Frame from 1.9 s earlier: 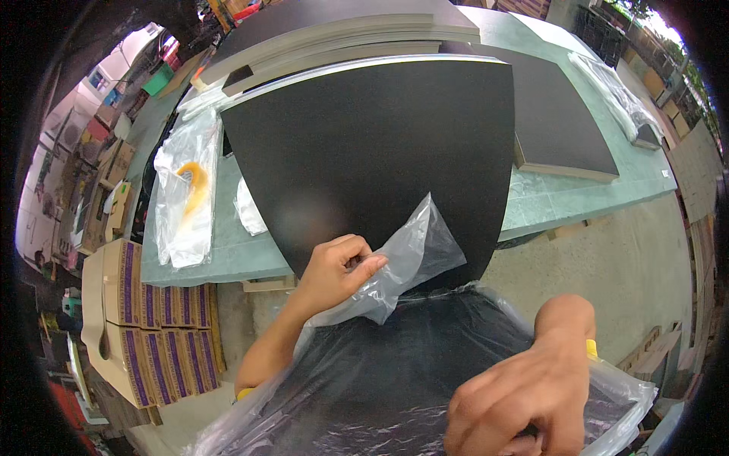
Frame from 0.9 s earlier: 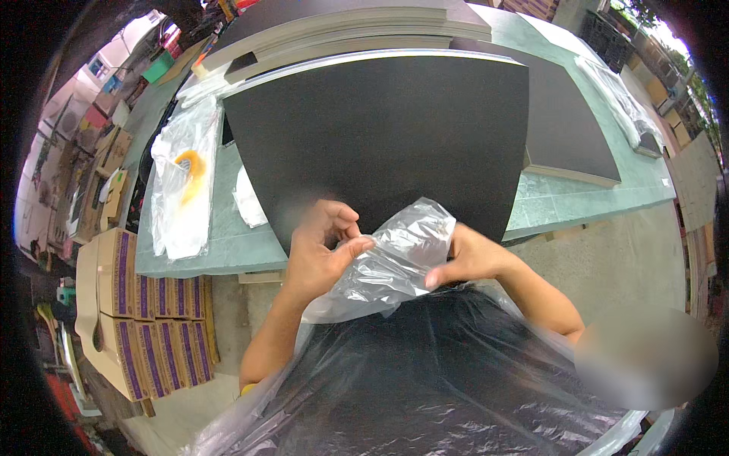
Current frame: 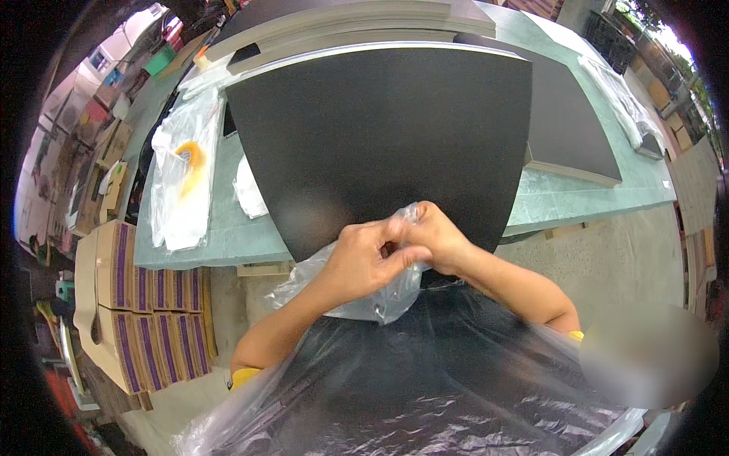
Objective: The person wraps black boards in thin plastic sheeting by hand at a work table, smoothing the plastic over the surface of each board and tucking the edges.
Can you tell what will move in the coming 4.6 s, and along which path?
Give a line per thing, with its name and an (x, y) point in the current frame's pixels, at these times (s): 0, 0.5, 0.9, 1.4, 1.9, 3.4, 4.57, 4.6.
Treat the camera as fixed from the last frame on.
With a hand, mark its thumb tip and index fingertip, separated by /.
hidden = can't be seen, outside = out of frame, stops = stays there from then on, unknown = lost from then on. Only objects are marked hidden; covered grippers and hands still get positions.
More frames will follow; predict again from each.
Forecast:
clear plastic bag: (376, 291) (392, 232) (377, 279) (364, 309) (370, 296) (362, 240) (416, 293) (425, 279)
left hand: (412, 245)/(391, 245) (327, 274)/(319, 276) (181, 301)/(178, 303) (433, 453)/(409, 424) (416, 260)/(398, 261) (285, 212)/(281, 214) (339, 369)/(334, 351) (345, 354)/(336, 337)
right hand: (397, 214)/(397, 235) (507, 166)/(502, 172) (526, 173)/(519, 179) (465, 213)/(462, 222) (409, 219)/(419, 239) (507, 199)/(503, 208) (487, 274)/(473, 264) (496, 258)/(479, 247)

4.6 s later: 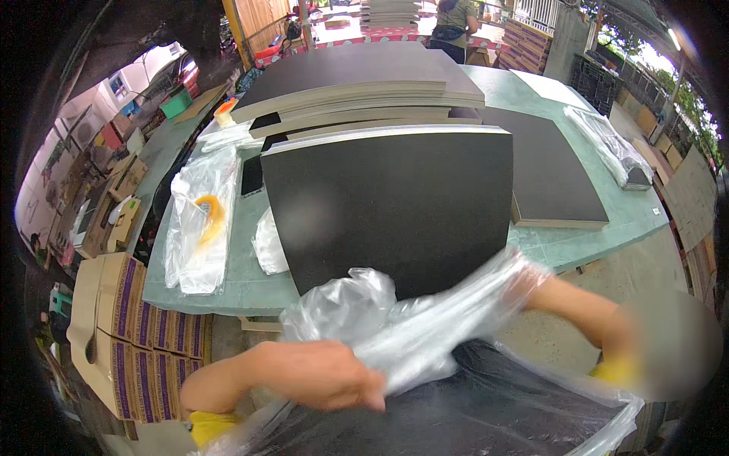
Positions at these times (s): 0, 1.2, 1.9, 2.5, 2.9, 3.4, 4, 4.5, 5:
black and white board: (390, 222) (390, 222) (387, 244) (459, 280) (400, 277) (427, 403) stops
clear plastic bag: (421, 325) (272, 273) (367, 188) (464, 232) (404, 277) (427, 403) stops
clear plastic bag: hidden (275, 338) (275, 338) (275, 338) (275, 338) (275, 338) (275, 338) (392, 306) (386, 293)
left hand: (355, 388)/(346, 375) (271, 319)/(267, 317) (248, 218)/(253, 169) (190, 247)/(192, 207) (313, 361)/(319, 357) (298, 342)/(301, 336) (365, 354)/(371, 348) (376, 267)/(382, 252) (382, 283)/(378, 273)
right hand: (484, 306)/(469, 298) (533, 169)/(532, 150) (545, 177)/(525, 134) (588, 198)/(569, 176) (475, 352)/(469, 343) (501, 307)/(496, 299) (443, 368)/(428, 358) (399, 295)/(392, 283) (429, 271)/(421, 283)

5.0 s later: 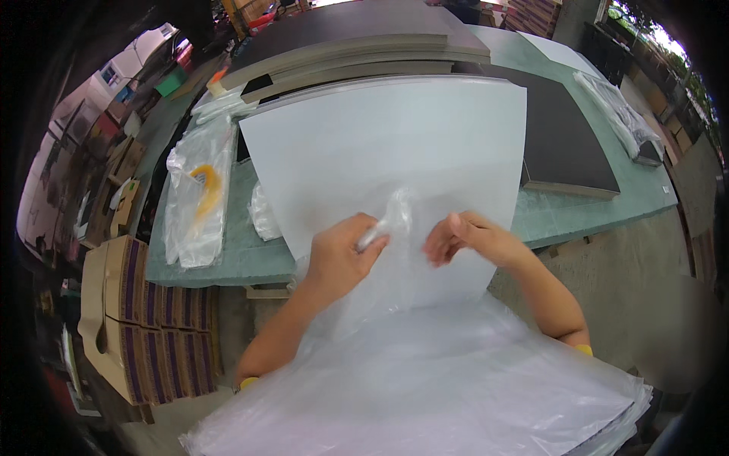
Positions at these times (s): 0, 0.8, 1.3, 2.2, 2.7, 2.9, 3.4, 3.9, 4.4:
clear plastic bag: (387, 256) (392, 265) (404, 263) (400, 261) (398, 260) (400, 260) (398, 263) (388, 256) (360, 243)
left hand: (386, 245)/(381, 234) (372, 270)/(380, 249) (371, 279)/(380, 259) (369, 276)/(374, 257) (369, 274)/(373, 257) (369, 275)/(374, 256) (375, 275)/(376, 254) (372, 256)/(359, 224) (305, 224)/(302, 231)
right hand: (437, 232)/(428, 245) (517, 313)/(516, 293) outside/(563, 425) outside/(557, 434) outside/(557, 430) outside/(539, 428) (546, 442)/(560, 398) (422, 244)/(414, 244) (447, 214)/(454, 238)

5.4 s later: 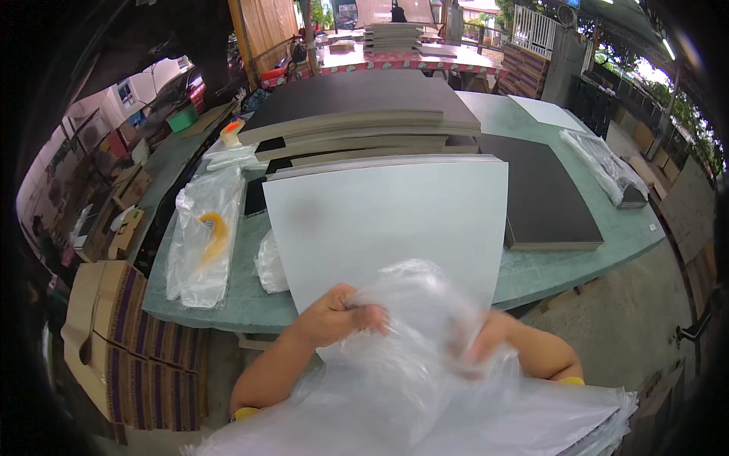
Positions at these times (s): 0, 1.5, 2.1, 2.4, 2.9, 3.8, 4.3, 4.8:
black and white board: (390, 245) (381, 261) (392, 290) (401, 342) (438, 411) (382, 444) (535, 378) (535, 378)
clear plastic bag: (410, 336) (355, 220) (387, 274) (399, 342) (441, 405) (375, 430) (535, 378) (535, 378)
left hand: (373, 318)/(378, 332) (224, 222)/(226, 201) (257, 290)/(260, 258) (305, 358)/(311, 360) (323, 370)/(321, 374) (357, 409)/(371, 400) (284, 266)/(279, 256) (289, 258)/(282, 248)
right hand: (460, 364)/(443, 380) (512, 210)/(484, 184) (536, 268)/(526, 245) (479, 340)/(474, 342) (479, 338)/(477, 344) (467, 410)/(433, 408) (435, 344)/(420, 332) (609, 422)/(575, 416)

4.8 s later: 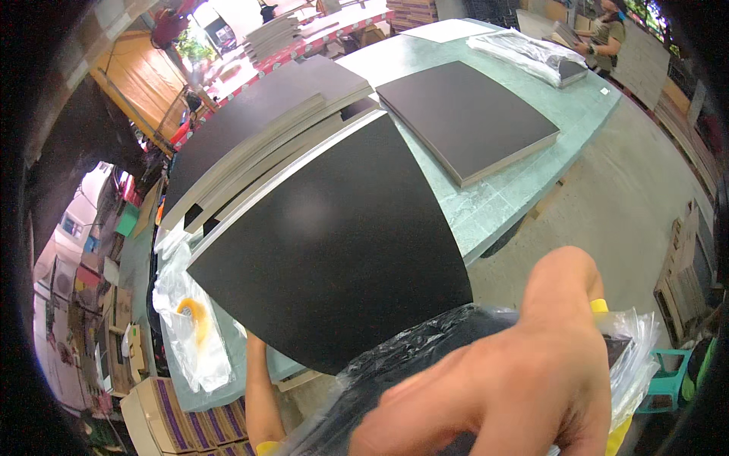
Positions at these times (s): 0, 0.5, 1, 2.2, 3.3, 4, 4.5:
clear plastic bag: hidden hidden (170, 253) (171, 270) (357, 355) (342, 322) (317, 328)
left hand: (264, 303)/(255, 296) (238, 294)/(230, 287) (191, 279)/(190, 262) (143, 294)/(139, 283) (355, 350)/(336, 311) (287, 320)/(296, 317) (313, 334)/(300, 319)
right hand: outside (363, 453)/(343, 453) (391, 445)/(384, 445) (383, 399)/(373, 394) (384, 317)/(390, 322) (382, 249)/(367, 261) (369, 294)/(378, 299)

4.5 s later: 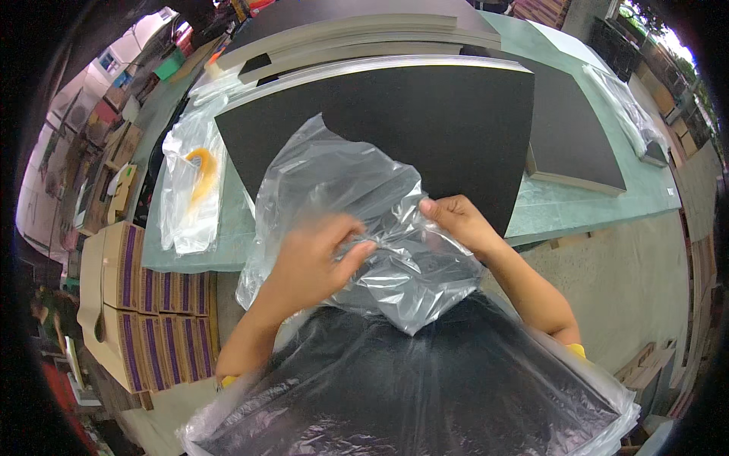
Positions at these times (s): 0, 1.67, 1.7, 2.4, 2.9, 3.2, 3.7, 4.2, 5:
clear plastic bag: (353, 228) (356, 230) (357, 223) (350, 221) (350, 220) (341, 227) (321, 246) (356, 290) (350, 327)
left hand: (350, 232)/(344, 209) (350, 256)/(341, 254) (374, 257)/(363, 255) (385, 237)/(384, 238) (392, 249)/(388, 252) (228, 220)/(227, 213) (441, 290)/(426, 286) (393, 263)/(383, 251) (325, 254)/(323, 265)
right hand: (421, 220)/(425, 230) (417, 227)/(423, 234) (415, 230)/(422, 236) (412, 241)/(412, 247) (417, 226)/(415, 242) (516, 196)/(507, 210) (465, 280)/(474, 234) (450, 248)/(446, 245) (439, 371)/(414, 358)

